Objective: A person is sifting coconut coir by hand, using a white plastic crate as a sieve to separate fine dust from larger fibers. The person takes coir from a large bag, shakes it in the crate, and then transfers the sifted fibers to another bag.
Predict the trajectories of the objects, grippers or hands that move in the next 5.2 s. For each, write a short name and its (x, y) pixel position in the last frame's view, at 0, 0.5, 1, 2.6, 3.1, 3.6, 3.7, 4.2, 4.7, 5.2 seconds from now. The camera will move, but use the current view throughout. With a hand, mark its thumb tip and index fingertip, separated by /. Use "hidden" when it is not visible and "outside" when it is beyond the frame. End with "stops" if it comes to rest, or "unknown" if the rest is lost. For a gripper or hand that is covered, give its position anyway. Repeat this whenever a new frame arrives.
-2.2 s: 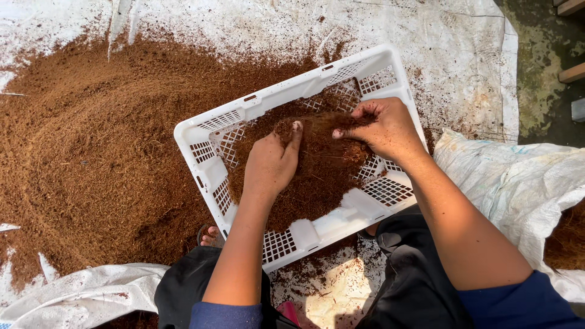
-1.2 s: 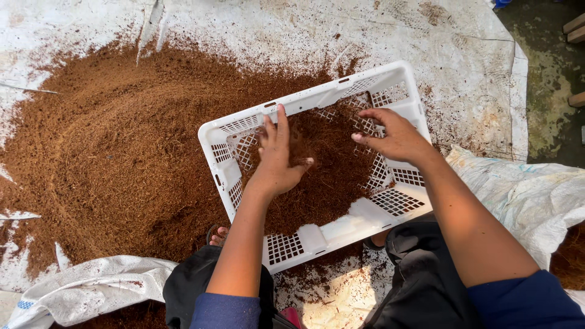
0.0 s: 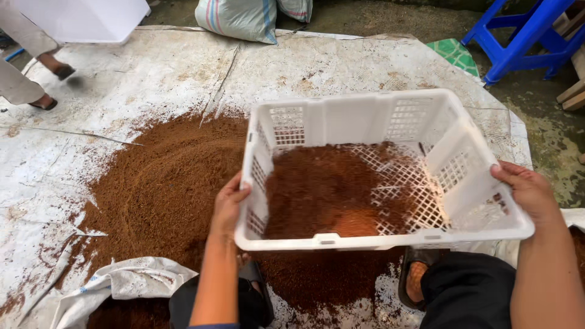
white plastic crate: (370, 174) (326, 171) (354, 173) (320, 167) (346, 182) (342, 164) (343, 175) (341, 161) (338, 161) (336, 155)
clump of brown coconut coir: (327, 194) (311, 184) (326, 187) (315, 181) (316, 194) (315, 163) (315, 172) (316, 147) (317, 134) (316, 137)
left hand: (251, 194)/(251, 176) (218, 184)/(218, 171) (234, 177)/(232, 166) (234, 180)/(239, 179) (257, 198)/(259, 196) (231, 177)/(240, 185) (244, 178)/(251, 188) (229, 174)/(240, 183) (238, 168)/(248, 183) (230, 168)/(232, 194)
right hand: (489, 170)/(493, 166) (447, 184)/(444, 177) (463, 177)/(460, 172) (455, 166)/(456, 168) (460, 161)/(460, 162) (480, 158)/(469, 164) (454, 165)/(449, 171) (481, 161)/(470, 168) (461, 155)/(457, 170) (468, 153)/(464, 165)

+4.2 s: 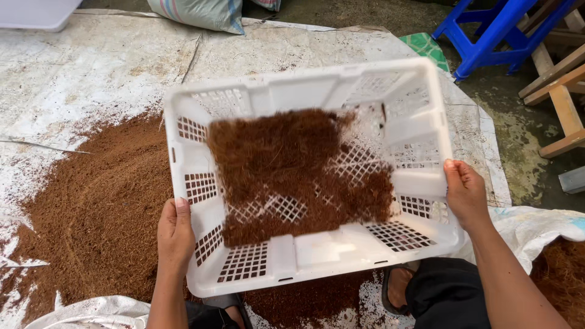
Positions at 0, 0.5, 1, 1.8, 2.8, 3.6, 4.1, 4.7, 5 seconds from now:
white plastic crate: (313, 178) (309, 180) (307, 173) (306, 175) (314, 189) (325, 196) (291, 196) (339, 192) (315, 181)
clump of brown coconut coir: (283, 164) (283, 150) (283, 154) (287, 129) (300, 141) (328, 214) (313, 212) (322, 222) (308, 199)
left hand: (180, 206)/(196, 214) (191, 197)/(206, 213) (181, 199)/(186, 231) (185, 199)/(200, 229) (203, 199)/(212, 227) (188, 203)/(196, 232) (189, 214)/(202, 239) (211, 209)/(221, 229) (191, 193)/(204, 215)
right hand: (452, 169)/(441, 175) (434, 165)/(431, 180) (441, 162)/(437, 174) (436, 168)/(427, 174) (427, 172)/(423, 183) (421, 185)/(417, 189) (420, 175)/(420, 181) (450, 175)/(449, 182) (438, 167)/(430, 180)

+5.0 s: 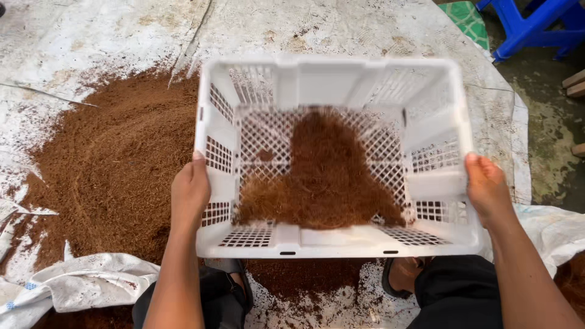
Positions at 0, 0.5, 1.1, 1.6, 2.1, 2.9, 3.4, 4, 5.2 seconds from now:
white plastic crate: (334, 160) (334, 154) (335, 145) (333, 152) (329, 142) (333, 163) (329, 161) (325, 156) (323, 179)
clump of brown coconut coir: (324, 178) (329, 135) (331, 95) (325, 120) (325, 87) (321, 151) (328, 131) (322, 101) (319, 146)
left hand: (200, 159)/(212, 184) (200, 163)/(216, 189) (196, 163)/(201, 193) (199, 162)/(211, 188) (196, 161)/(197, 192) (203, 164)/(204, 196) (206, 164)/(214, 190) (196, 165)/(200, 196) (201, 173)/(203, 205)
right hand: (473, 159)/(460, 172) (475, 160)/(465, 175) (484, 159)/(474, 173) (475, 159)/(468, 176) (470, 156)/(461, 166) (463, 158)/(455, 169) (463, 161)/(455, 174) (464, 162)/(455, 170) (448, 169)/(441, 178)

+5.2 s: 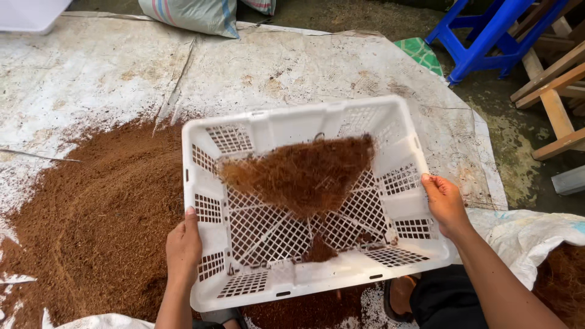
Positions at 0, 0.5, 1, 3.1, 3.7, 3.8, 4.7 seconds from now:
white plastic crate: (311, 205) (308, 187) (310, 183) (331, 205) (317, 202) (314, 184) (311, 217)
clump of brown coconut coir: (303, 174) (292, 146) (284, 149) (311, 226) (323, 204) (322, 179) (309, 197)
left hand: (191, 213)/(195, 244) (188, 213)/(191, 245) (183, 215)/(190, 245) (181, 207)/(190, 233) (190, 212)/(203, 240) (181, 210)/(193, 239) (230, 240)/(214, 247)
right hand: (425, 181)/(420, 190) (437, 173)/(429, 179) (442, 168)/(439, 182) (426, 190)/(417, 201) (433, 183)/(425, 190) (451, 178)/(457, 200) (350, 199)/(349, 191)

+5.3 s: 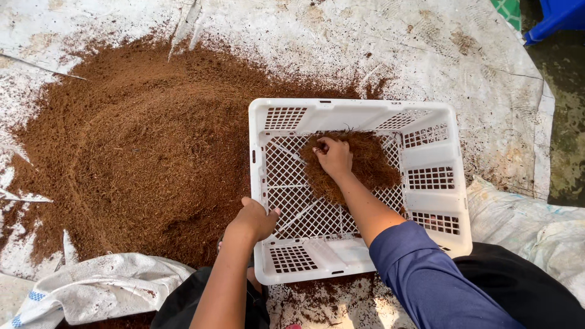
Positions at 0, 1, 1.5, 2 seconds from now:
left hand: (275, 217)/(252, 217) (278, 211)/(253, 212) (286, 242)/(253, 221) (286, 243)/(253, 219)
right hand: (317, 153)/(321, 146) (298, 175)/(296, 180) (272, 200)/(271, 190) (271, 176)/(280, 181)

